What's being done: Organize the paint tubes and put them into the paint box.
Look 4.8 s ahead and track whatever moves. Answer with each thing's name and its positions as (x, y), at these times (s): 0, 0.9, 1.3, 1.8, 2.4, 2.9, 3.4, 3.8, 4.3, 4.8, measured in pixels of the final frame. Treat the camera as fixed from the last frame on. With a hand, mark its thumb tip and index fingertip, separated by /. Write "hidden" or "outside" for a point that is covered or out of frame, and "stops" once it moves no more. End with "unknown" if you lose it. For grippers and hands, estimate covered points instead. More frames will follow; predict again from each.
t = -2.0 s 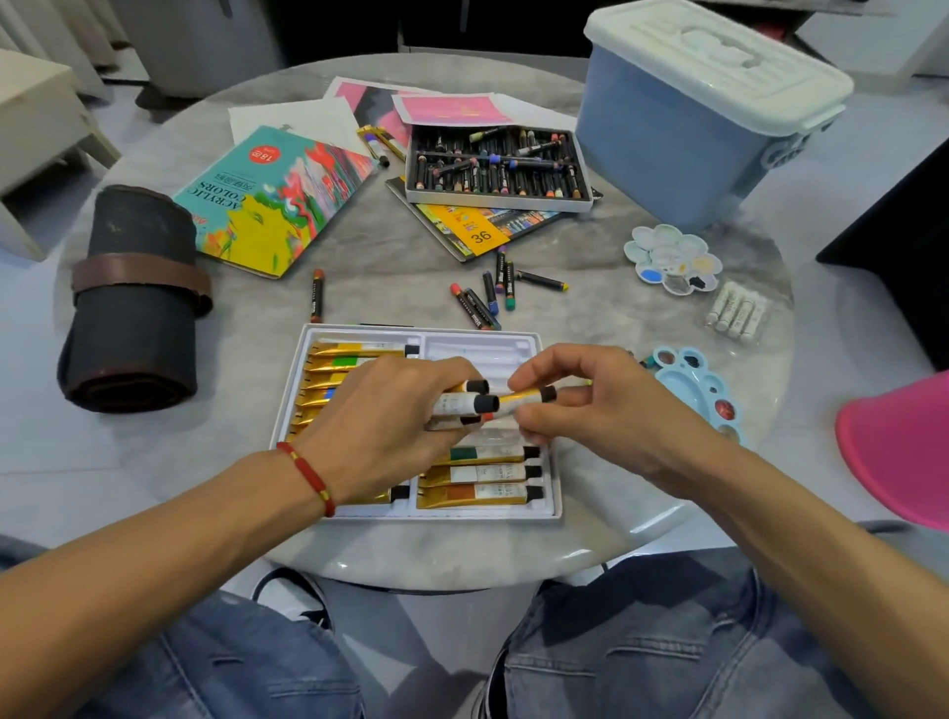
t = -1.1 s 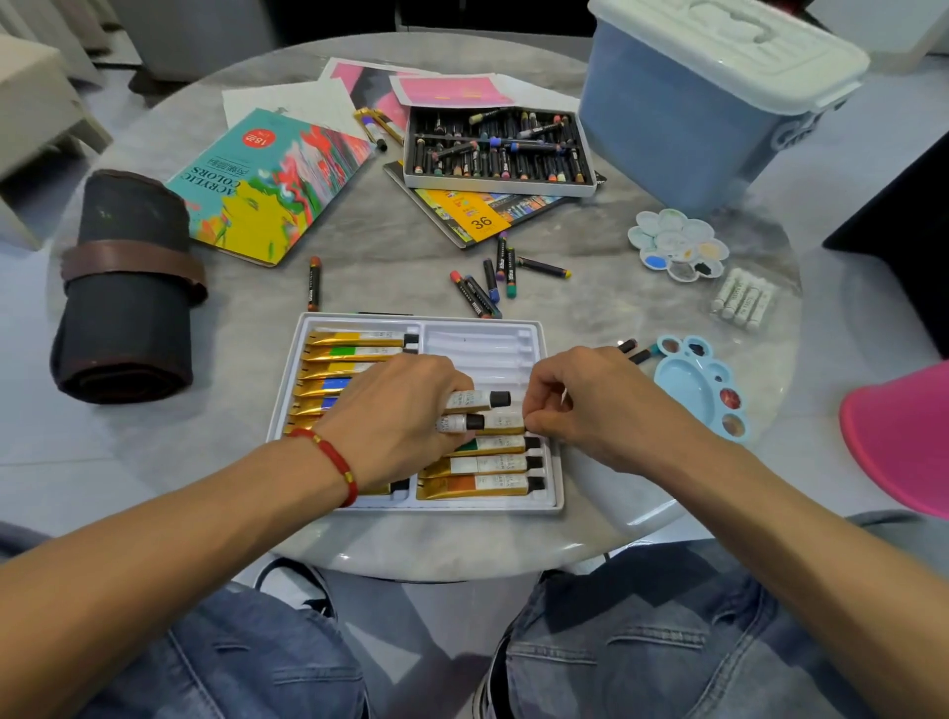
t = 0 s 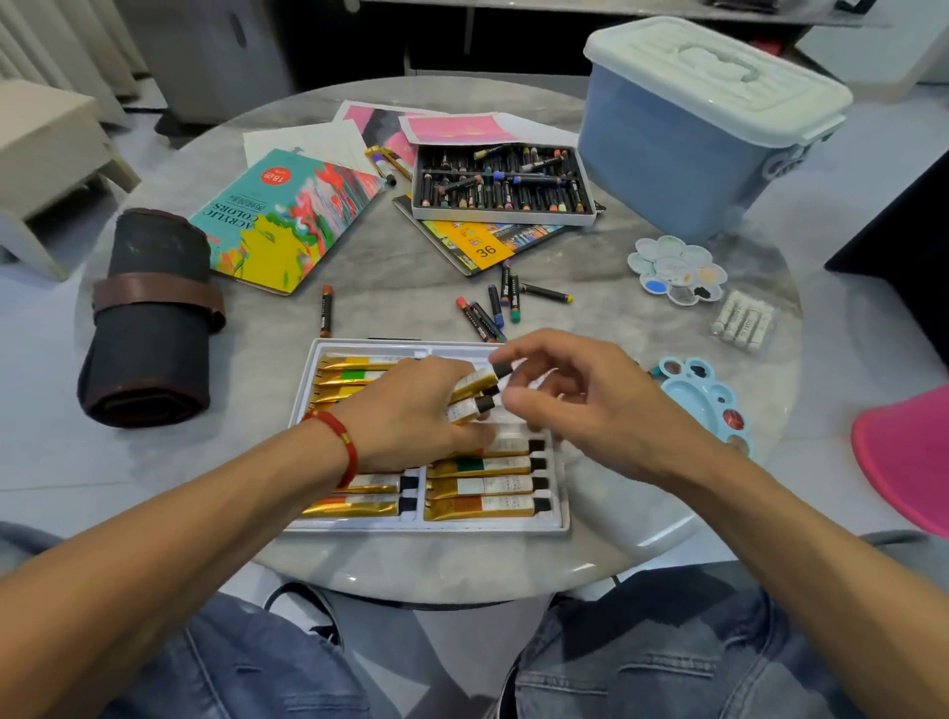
indigo paint tube: (474, 385) (491, 430) stops
yellow ochre paint tube: hidden (462, 407) (464, 408) (495, 392) (489, 410) stops
orange paint tube: (467, 408) (453, 422) (454, 419) (466, 395) (435, 401) (438, 392) (476, 379) (496, 395) (496, 399) (487, 394)
left hand: (504, 429)/(488, 411) (488, 429)/(476, 416) (483, 419)/(475, 415) (507, 412)/(511, 407) (456, 399)/(459, 393) (467, 400)/(456, 403) (511, 406)/(504, 355) (483, 389)/(490, 381) (466, 382)/(481, 383) (407, 234)/(427, 230)
right hand: (507, 396)/(498, 372) (529, 428)/(519, 421) (530, 424)/(517, 426) (516, 383)/(510, 371) (525, 416)/(524, 400) (525, 405)/(526, 405) (481, 378)/(477, 365) (527, 382)/(525, 383) (530, 393)/(528, 394) (510, 286)/(500, 298)

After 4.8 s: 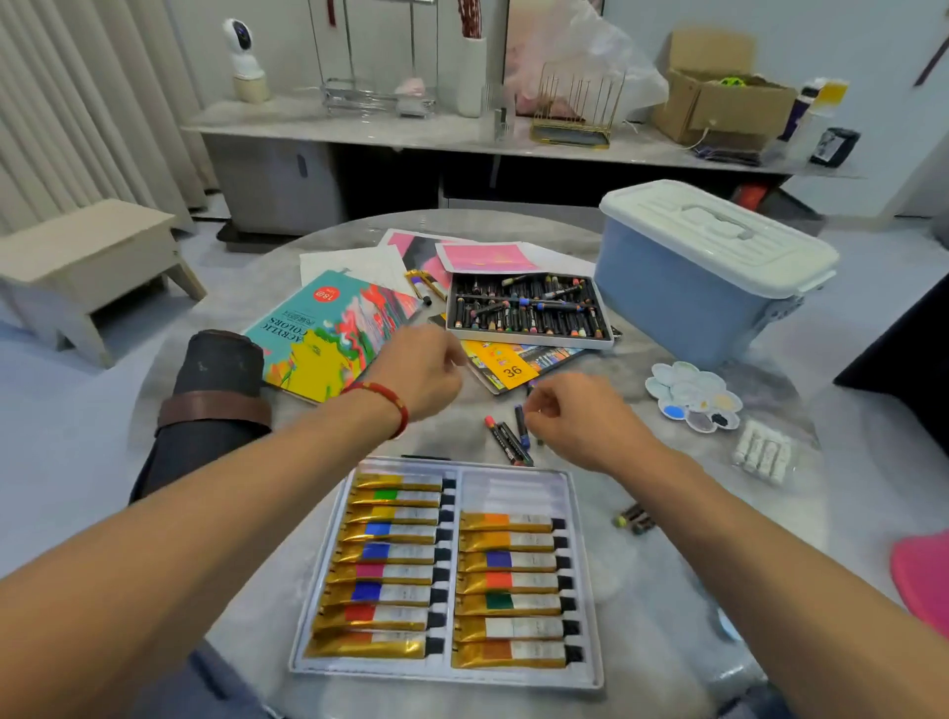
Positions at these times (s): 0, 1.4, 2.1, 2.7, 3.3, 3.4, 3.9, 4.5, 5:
violet paint tube: (418, 288) hidden (503, 465) (526, 508) (531, 507) (492, 525) stops
dark brown paint tube: (433, 285) hidden (484, 420) (509, 479) (507, 469) (508, 468) (525, 494) (523, 490) (512, 496)
left hand: (446, 363)/(463, 358) (404, 290)/(420, 279) (486, 418)/(487, 439) (505, 510)/(495, 495) (498, 498)/(487, 492) (516, 490)/(484, 493) (518, 496)/(515, 479) (496, 476)/(512, 468) (505, 523)/(503, 462)
right hand: (538, 414)/(528, 424) (561, 364)/(546, 370) (529, 437)/(534, 437) (538, 489)/(541, 493) (550, 500)/(560, 491) (545, 489)/(546, 467) (550, 477)/(554, 488) (543, 479)/(556, 486) (505, 535)/(509, 474)

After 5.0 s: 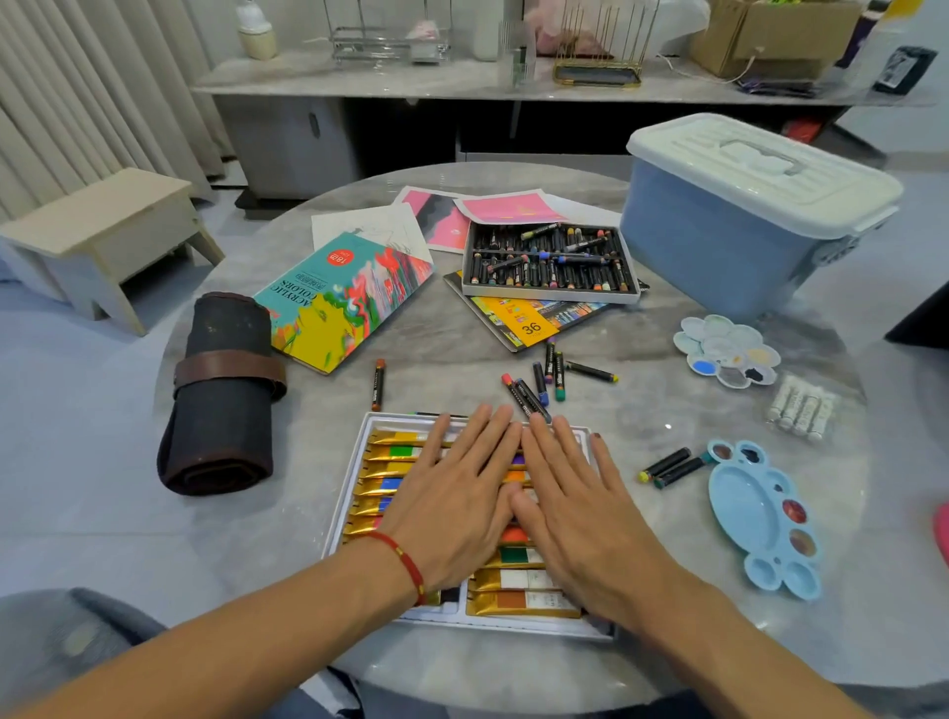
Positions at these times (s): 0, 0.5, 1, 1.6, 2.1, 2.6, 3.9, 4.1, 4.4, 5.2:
red-orange paint tube: (519, 535) (519, 535) (519, 535) (519, 535) (519, 535) (519, 535) (541, 487) (585, 474) (816, 366) (753, 401)
indigo paint tube: (530, 515) (530, 515) (530, 515) (530, 515) (530, 515) (530, 515) (536, 467) (578, 450) (820, 354) (755, 386)
yellow ochre paint tube: (528, 496) (528, 496) (528, 496) (528, 496) (528, 496) (528, 496) (532, 449) (572, 428) (827, 342) (758, 372)
orange paint tube: (529, 478) (529, 478) (529, 478) (529, 478) (529, 478) (529, 478) (528, 433) (567, 409) (838, 327) (763, 359)
violet paint tube: (503, 476) (503, 476) (503, 476) (503, 476) (503, 476) (503, 476) (541, 425) (592, 392) (898, 311) (806, 343)
dark brown paint tube: (522, 447) (506, 454) (487, 462) (487, 462) (487, 462) (487, 462) (546, 415) (615, 375) (939, 296) (832, 329)
white plastic paint tray: (472, 520) (472, 520) (472, 520) (472, 520) (472, 520) (472, 520) (474, 492) (510, 475) (744, 330) (677, 370)
teal acrylic paint box: (342, 298) (342, 298) (341, 290) (508, 340) (486, 348) (472, 354) (429, 329) (420, 316) (422, 307) (451, 327)
left hand: (521, 478)/(520, 418) (471, 471)/(461, 409) (342, 337)/(336, 331) (378, 358)/(399, 327) (407, 353)/(376, 327) (400, 357)/(394, 350) (353, 343)/(351, 331) (344, 338)/(343, 331) (349, 328)/(350, 315) (384, 337)/(373, 310)
right hand: (522, 490)/(527, 430) (469, 529)/(503, 458) (490, 408)/(496, 392) (619, 304)/(592, 300) (604, 372)/(583, 351) (588, 335)/(582, 402) (600, 428)/(589, 444) (648, 404)/(621, 433) (903, 379)/(846, 367) (825, 396)/(785, 388)

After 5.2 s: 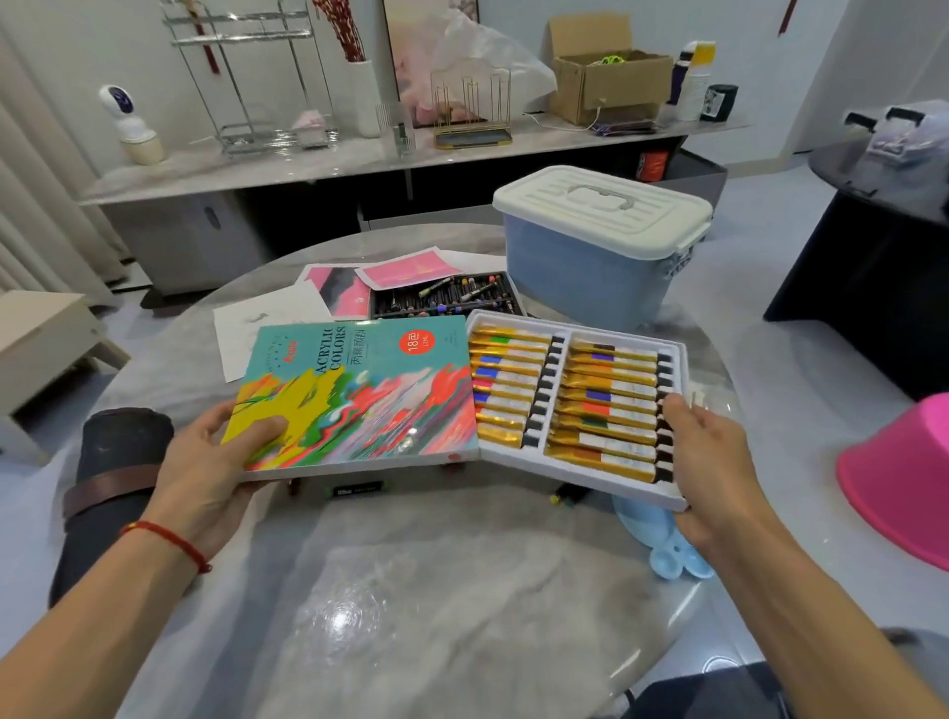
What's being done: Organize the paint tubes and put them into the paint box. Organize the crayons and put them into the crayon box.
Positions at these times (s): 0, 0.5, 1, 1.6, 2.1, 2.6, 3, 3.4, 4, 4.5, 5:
orange paint tube: (620, 374) (600, 371) hidden hidden hidden hidden hidden hidden hidden hidden hidden
violet paint tube: (621, 362) (598, 359) hidden hidden hidden hidden hidden hidden hidden hidden hidden
white plastic paint tray: (555, 397) (544, 423) hidden hidden hidden hidden hidden hidden hidden hidden hidden
teal acrylic paint box: (356, 396) (356, 419) (430, 400) (221, 331) (221, 358) stops
crayon box tray: (442, 299) (442, 299) (442, 299) (442, 299) (441, 311) (451, 328) (446, 408) (445, 542) (417, 575) stops
light green crayon: (356, 488) (356, 488) (356, 488) (356, 488) (356, 488) (356, 488) (356, 488) (356, 488) (356, 488) (366, 465) (358, 461)
yellow-green crayon: (562, 494) (562, 494) (562, 494) (562, 494) (562, 494) (562, 494) (562, 494) (562, 494) (562, 494) (563, 485) (483, 455)
teal crayon: (578, 495) (578, 495) (578, 495) (578, 495) (578, 495) (578, 495) (578, 495) (578, 495) (578, 495) (576, 484) (506, 501)
blue crayon: hidden hidden hidden (456, 304) (456, 304) (472, 320) (489, 399) (504, 538) (441, 511) stops
light blue crayon: hidden hidden hidden hidden hidden hidden (470, 396) (474, 528) (470, 554) stops
left hand: (284, 422)/(272, 397) (270, 423)/(264, 399) (319, 407)/(345, 398) (252, 357)/(222, 360) (363, 336)/(351, 325) (361, 336)/(370, 336) (337, 449)/(347, 441) (301, 603)/(299, 581) (297, 542)/(258, 583) (349, 470)/(357, 469) (347, 464)/(343, 461)
right hand: (673, 395)/(644, 395) (662, 392)/(635, 410) (552, 354)/(506, 371) (431, 357)/(435, 375) (516, 321)/(526, 317) (543, 332)/(535, 341) (568, 418)/(553, 436) (576, 557)/(561, 532) (546, 554)/(552, 547) (579, 496)/(564, 477) (480, 471)/(496, 467)

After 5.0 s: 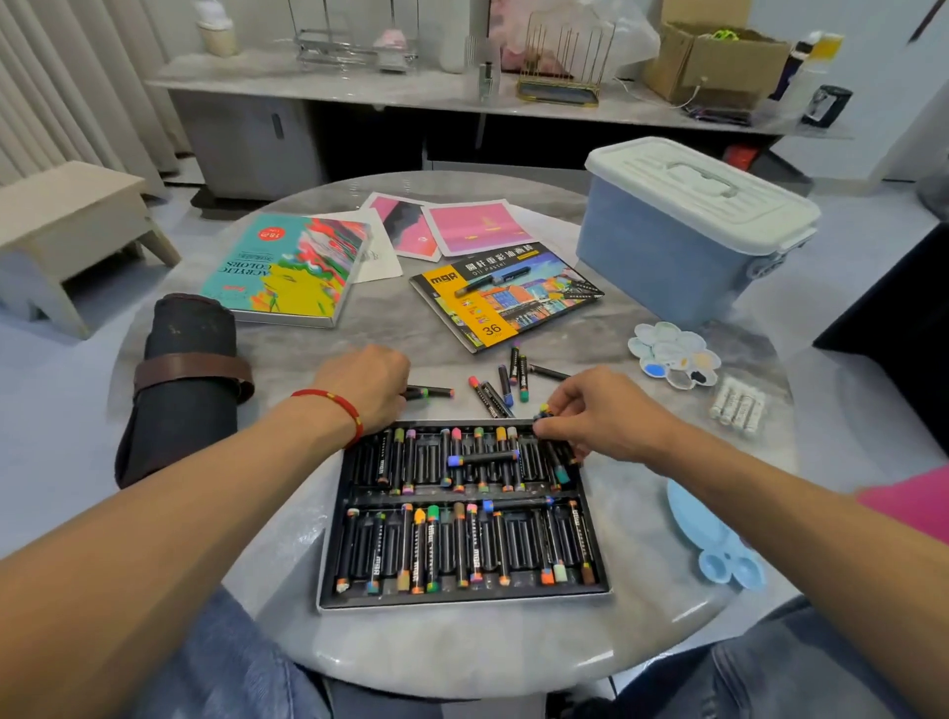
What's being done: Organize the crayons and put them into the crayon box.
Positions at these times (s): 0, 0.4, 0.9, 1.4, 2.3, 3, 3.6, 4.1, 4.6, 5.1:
light green crayon: (414, 394) (478, 438) (474, 446) (469, 440) (492, 458) stops
yellow-green crayon: (546, 414) (523, 423) (519, 422) (507, 420) (504, 458) stops
blue crayon: (483, 458) (483, 458) (483, 458) (483, 458) (491, 454) (467, 460) stops
light blue crayon: (519, 504) (519, 504) (519, 504) (519, 504) (519, 504) (515, 506) (521, 454) (442, 441) hidden hidden
coral red crayon: (483, 396) (483, 396) (483, 396) (483, 396) (483, 396) (483, 396) (483, 396) (484, 396) (484, 396) (463, 391)
left hand: (400, 395)/(397, 391) (502, 415)/(490, 410) (489, 421)/(494, 399) (482, 416)/(483, 392) (493, 437)/(475, 427) (471, 429)/(450, 449) (475, 442)/(448, 460) (440, 402)/(442, 418) (454, 429)/(420, 453) (440, 431)/(418, 444)
right hand: (535, 429)/(552, 428) (529, 437)/(549, 419) (519, 432)/(544, 418) (513, 438)/(531, 434) (552, 421)/(578, 429) (505, 499)/(523, 481) (526, 454)/(538, 457) (430, 416)/(454, 434) (477, 381)/(508, 394) (461, 397)/(498, 393)

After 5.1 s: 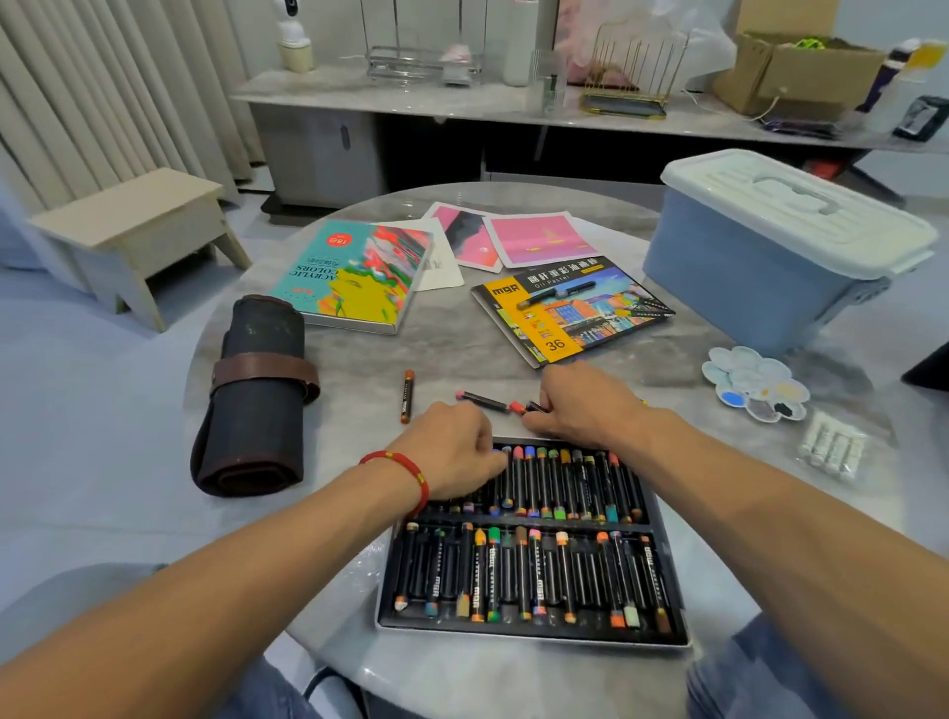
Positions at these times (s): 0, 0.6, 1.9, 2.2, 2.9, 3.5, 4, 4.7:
orange-brown crayon: (406, 396) (406, 396) (406, 396) (406, 396) (406, 396) (408, 396) (469, 418) hidden
pink crayon: (483, 400) (485, 404) (442, 473) (444, 474) (444, 474) (444, 474) (444, 474) hidden
coral red crayon: (523, 408) (544, 396) (471, 476) (466, 477) (466, 477) (466, 477) (466, 477) hidden
gray-green crayon: (559, 415) (553, 399) hidden (472, 460) hidden hidden hidden hidden
dark blue crayon: (570, 404) (570, 404) (570, 404) (570, 404) (570, 404) (570, 404) (570, 404) (548, 401)
left hand: (503, 449)/(481, 461) (448, 406)/(458, 400) (438, 458)/(418, 456) (424, 448)/(429, 428) (444, 466)/(432, 419) (417, 370)/(397, 386) (478, 382)/(470, 367) (611, 534)/(591, 520)
right hand: (523, 415)/(565, 413) (547, 402)/(559, 393) (473, 467)/(512, 465) (444, 435)/(474, 439) (616, 379)/(607, 364) (595, 376)/(606, 381) (594, 382)/(600, 387) (552, 390)/(560, 399)

